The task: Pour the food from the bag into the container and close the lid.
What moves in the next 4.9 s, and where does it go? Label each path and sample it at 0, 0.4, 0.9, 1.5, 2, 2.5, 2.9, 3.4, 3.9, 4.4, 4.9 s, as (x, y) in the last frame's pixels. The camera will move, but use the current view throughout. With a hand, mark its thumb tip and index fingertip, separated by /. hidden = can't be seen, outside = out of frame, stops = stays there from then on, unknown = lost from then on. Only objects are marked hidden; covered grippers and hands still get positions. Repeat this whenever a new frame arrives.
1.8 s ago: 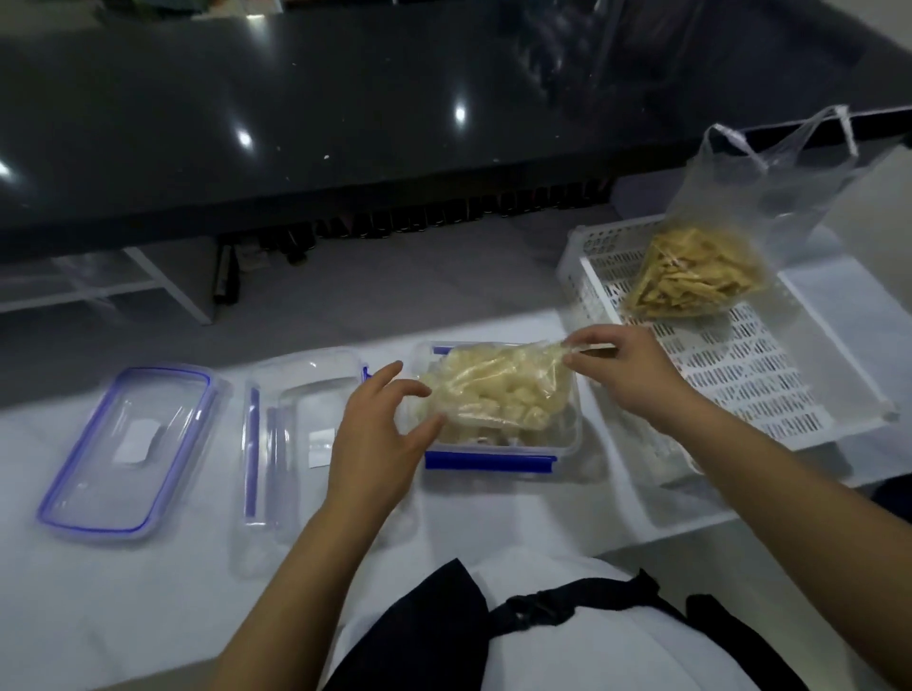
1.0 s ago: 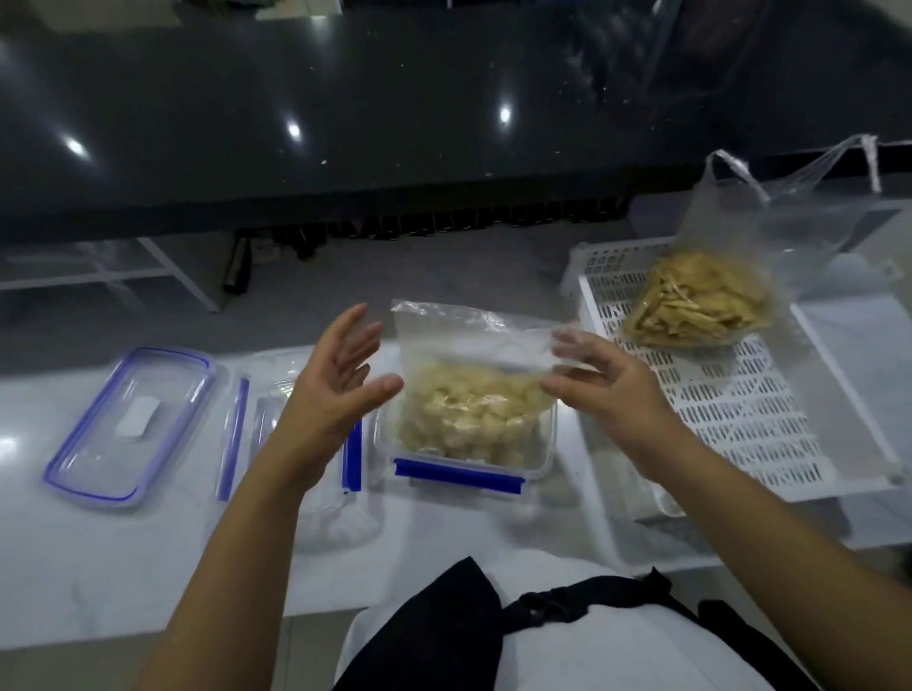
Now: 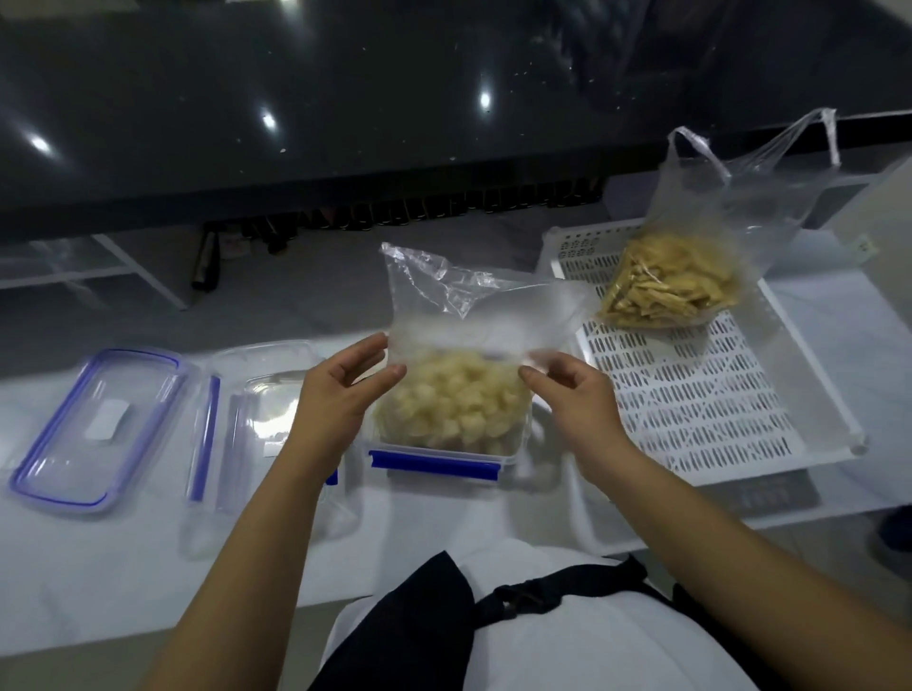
clear plastic bag for pale cubes: (467, 329) (457, 307) (455, 297) (442, 277) (429, 249) (433, 255) (471, 266) (663, 344) (688, 417) (658, 404) (707, 418)
left hand: (403, 366)/(392, 332) (374, 335)/(377, 325) (376, 341)/(378, 328) (359, 334)/(364, 321) (325, 303)/(333, 283) (332, 297)/(339, 284) (377, 275)/(386, 263) (602, 325)/(628, 268) (714, 415)/(711, 350) (699, 453)/(679, 403) (559, 454)/(568, 365)
right hand: (522, 367)/(527, 354) (526, 329)/(522, 324) (518, 347)/(507, 343) (521, 316)/(506, 314) (521, 302)/(507, 294) (533, 311)/(525, 302) (573, 303)/(573, 297) (801, 378)/(812, 382) (785, 404)/(801, 361) (689, 429)/(690, 378) (669, 421)/(668, 371)

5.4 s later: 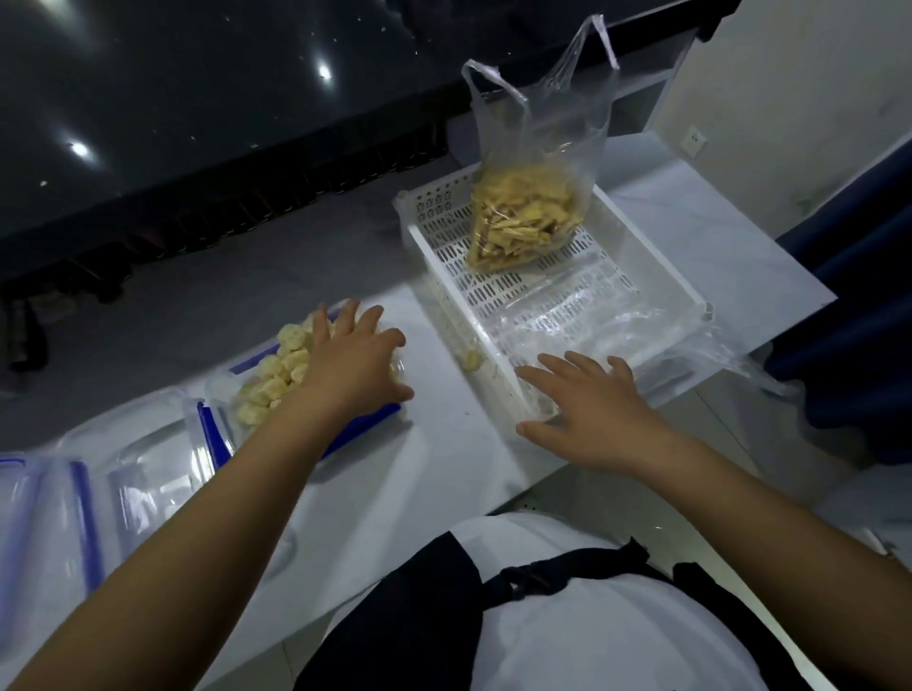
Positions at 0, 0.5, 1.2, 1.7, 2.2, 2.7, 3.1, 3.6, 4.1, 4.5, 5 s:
batch of pale food cubes: (292, 370) (316, 382) (324, 370) (297, 388) (298, 420) (294, 429) stops
clear container with blue latches: (311, 392) (312, 392) (316, 390) (314, 391) (320, 422) stops
clear lid with blue rim and label: (17, 534) (17, 534) (17, 534) (17, 534) (17, 534) (17, 534) (17, 534) outside outside (245, 416) (319, 357)
left hand: (418, 386)/(407, 337) (479, 378)/(467, 341) (304, 408)/(283, 365) (316, 449)/(231, 417) (277, 463)/(217, 427) (153, 477)/(116, 436) (26, 617)/outside (14, 606)/outside outside (234, 542)/(224, 419) (295, 495)/(295, 438)
right hand: (514, 420)/(514, 360) (530, 437)/(526, 370) (433, 426)/(411, 360) (305, 371)/(305, 298) (321, 408)/(320, 348) (325, 425)/(318, 364) (241, 503)/(225, 429) (213, 525)/(200, 453) (94, 553)/(105, 430) (108, 506)/(164, 346) (298, 433)/(254, 282)

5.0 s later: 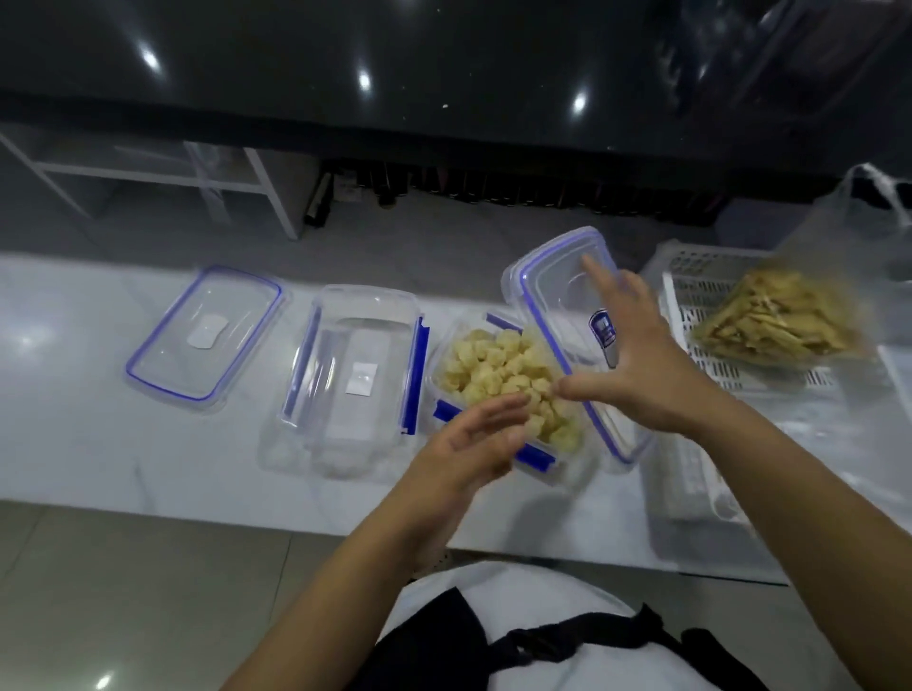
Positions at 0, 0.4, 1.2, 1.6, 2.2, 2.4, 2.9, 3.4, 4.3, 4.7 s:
batch of pale food cubes: (509, 382) (509, 382) (499, 383) (506, 387) (500, 386) (501, 389) (498, 390) (499, 392) (526, 399) (535, 418)
clear container with blue latches: (512, 395) (512, 395) (507, 401) (507, 407) (502, 409) (502, 409) (504, 406) (505, 407) (530, 417) (538, 431)
clear lid with blue rim and label: (587, 342) (554, 384) (585, 393) (632, 440) (593, 422) (621, 428) (673, 456) (637, 431) (537, 405) (544, 423)
left hand: (535, 439)/(536, 394) (502, 446)/(484, 420) (498, 445)/(471, 409) (491, 448)/(466, 415) (487, 454)/(463, 419) (486, 454)/(460, 419) (485, 453)/(444, 417) (485, 452)/(444, 419) (489, 458)/(461, 411) (484, 436)/(460, 393)
right hand: (550, 392)/(580, 255) (525, 439)/(512, 322) (552, 454)/(544, 331) (599, 499)/(570, 372) (556, 481)/(536, 361) (584, 487)/(561, 365) (637, 520)/(598, 387) (598, 492)/(570, 363) (492, 450)/(506, 348) (518, 457)/(538, 372)

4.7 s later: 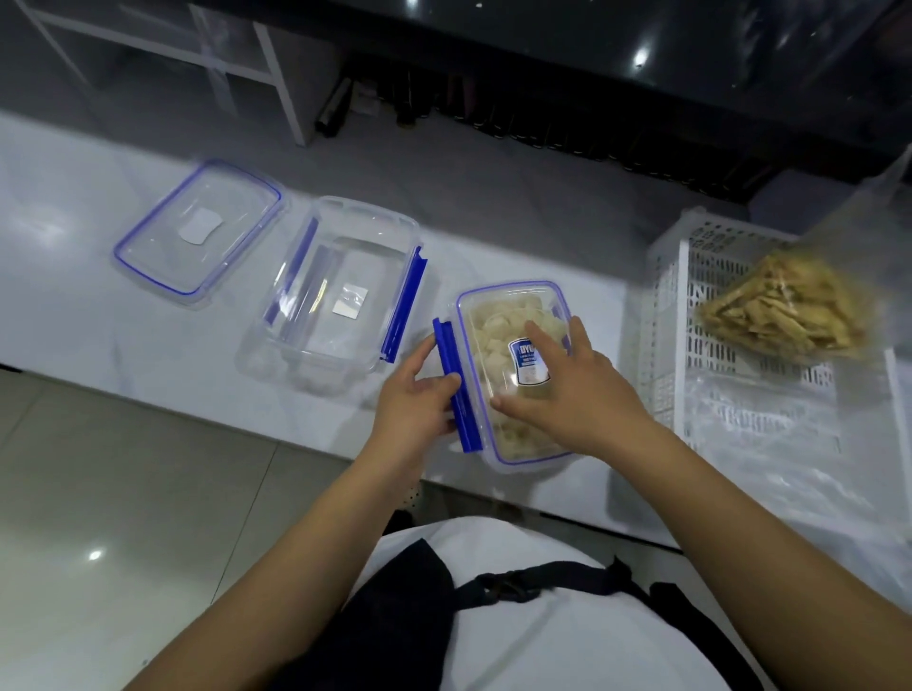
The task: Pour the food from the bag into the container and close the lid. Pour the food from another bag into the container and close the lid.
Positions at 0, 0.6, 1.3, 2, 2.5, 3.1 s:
batch of pale food cubes: (519, 370) (517, 345) (525, 350) (523, 347) (521, 346) (568, 317)
clear container with blue latches: (516, 378) (512, 355) (519, 355) (521, 357) (521, 357) (555, 329)
clear lid with blue rim and label: (523, 370) (517, 347) (522, 347) (523, 350) (524, 351) (558, 322)
left hand: (460, 374)/(444, 328) (486, 342)/(476, 289) (536, 361)/(531, 292) (552, 393)/(563, 334) (531, 438)/(533, 324) (565, 388)/(579, 314)
right hand: (490, 399)/(527, 320) (480, 392)/(528, 316) (574, 342)/(593, 295) (572, 349)/(585, 330) (544, 369)/(576, 319) (581, 406)/(610, 339)

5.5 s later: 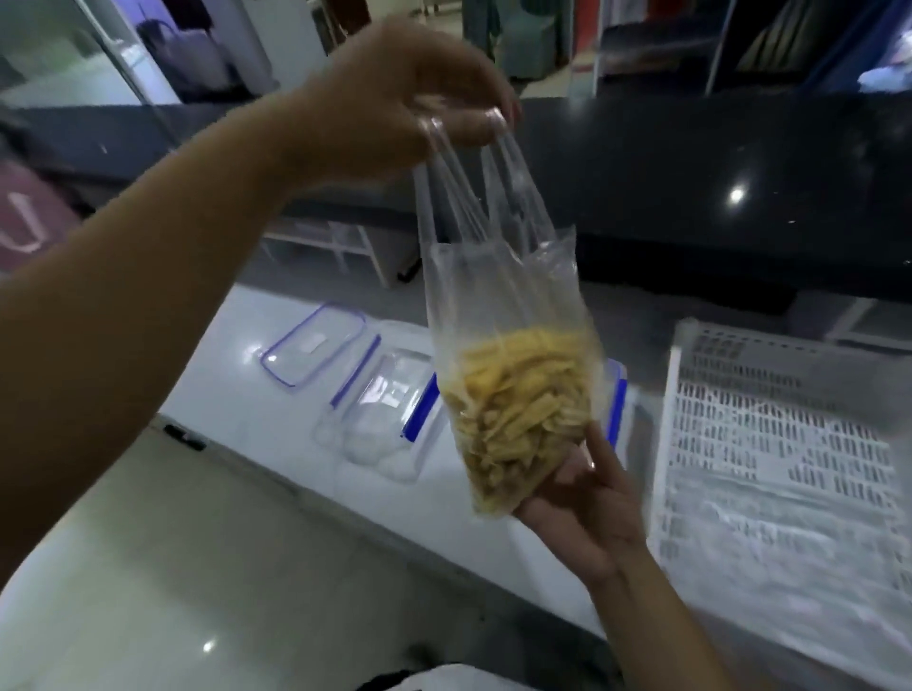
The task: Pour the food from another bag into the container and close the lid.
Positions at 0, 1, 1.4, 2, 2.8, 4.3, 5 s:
clear plastic bag for yellow strips: (513, 363) (384, 392) (420, 363) (429, 390) (401, 386) (378, 369) (369, 363)
batch of yellow food strips: (517, 413) (409, 425) (447, 379) (455, 414) (423, 401) (388, 380) (376, 379)
left hand: (489, 127)/(506, 117) (257, 257)/(265, 243) (298, 261)/(299, 247) (354, 296)/(355, 290) (369, 309)/(372, 309) (319, 362)/(336, 329) (319, 290)/(340, 301)
right hand: (569, 426)/(512, 401) (429, 434)/(420, 414) (439, 382)/(461, 358) (420, 406)/(464, 393) (384, 364)/(425, 358) (398, 383)/(420, 355) (419, 351)/(427, 340)

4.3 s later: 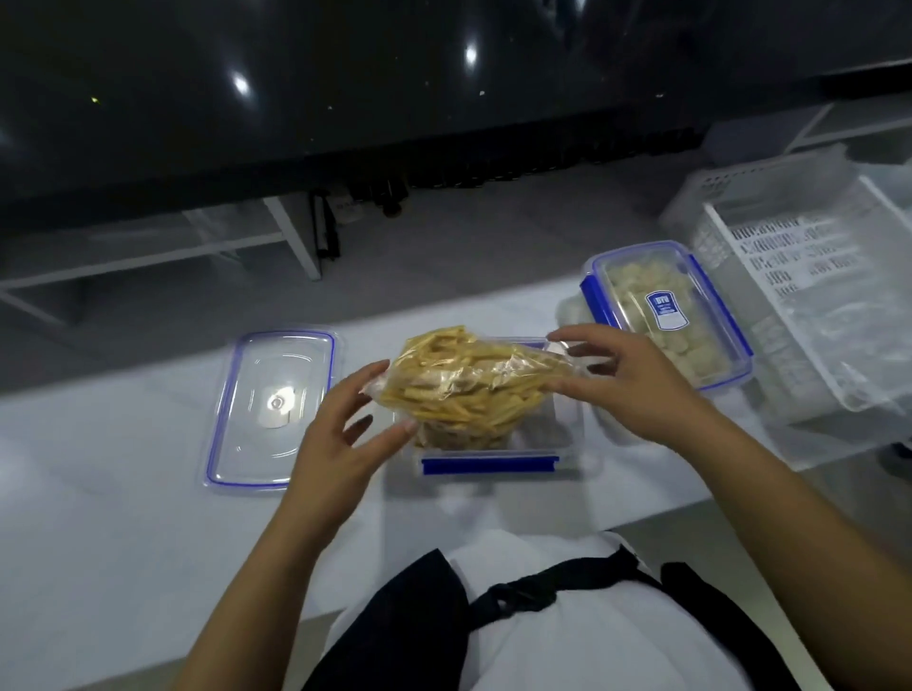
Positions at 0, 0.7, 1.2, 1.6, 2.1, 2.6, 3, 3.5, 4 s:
clear plastic bag for yellow strips: (470, 382) (494, 381) (489, 359) (489, 343) (493, 319) (490, 308) (495, 277) (493, 265) (477, 270)
batch of yellow food strips: (467, 388) (493, 395) (489, 392) (487, 392) (488, 392) (490, 396) stops
left hand: (418, 422)/(389, 364) (398, 320)/(410, 321) (406, 358)/(414, 343) (420, 363)/(416, 334) (417, 362)/(418, 337) (418, 373)/(402, 329) (405, 344)/(411, 331) (413, 343)/(422, 332) (408, 332)/(415, 324)
right hand: (545, 382)/(542, 334) (599, 328)/(594, 309) (583, 348)/(578, 334) (565, 365)/(556, 344) (566, 355)/(563, 337) (569, 350)/(566, 330) (584, 321)/(580, 309) (580, 330)/(572, 323) (569, 320)/(558, 321)

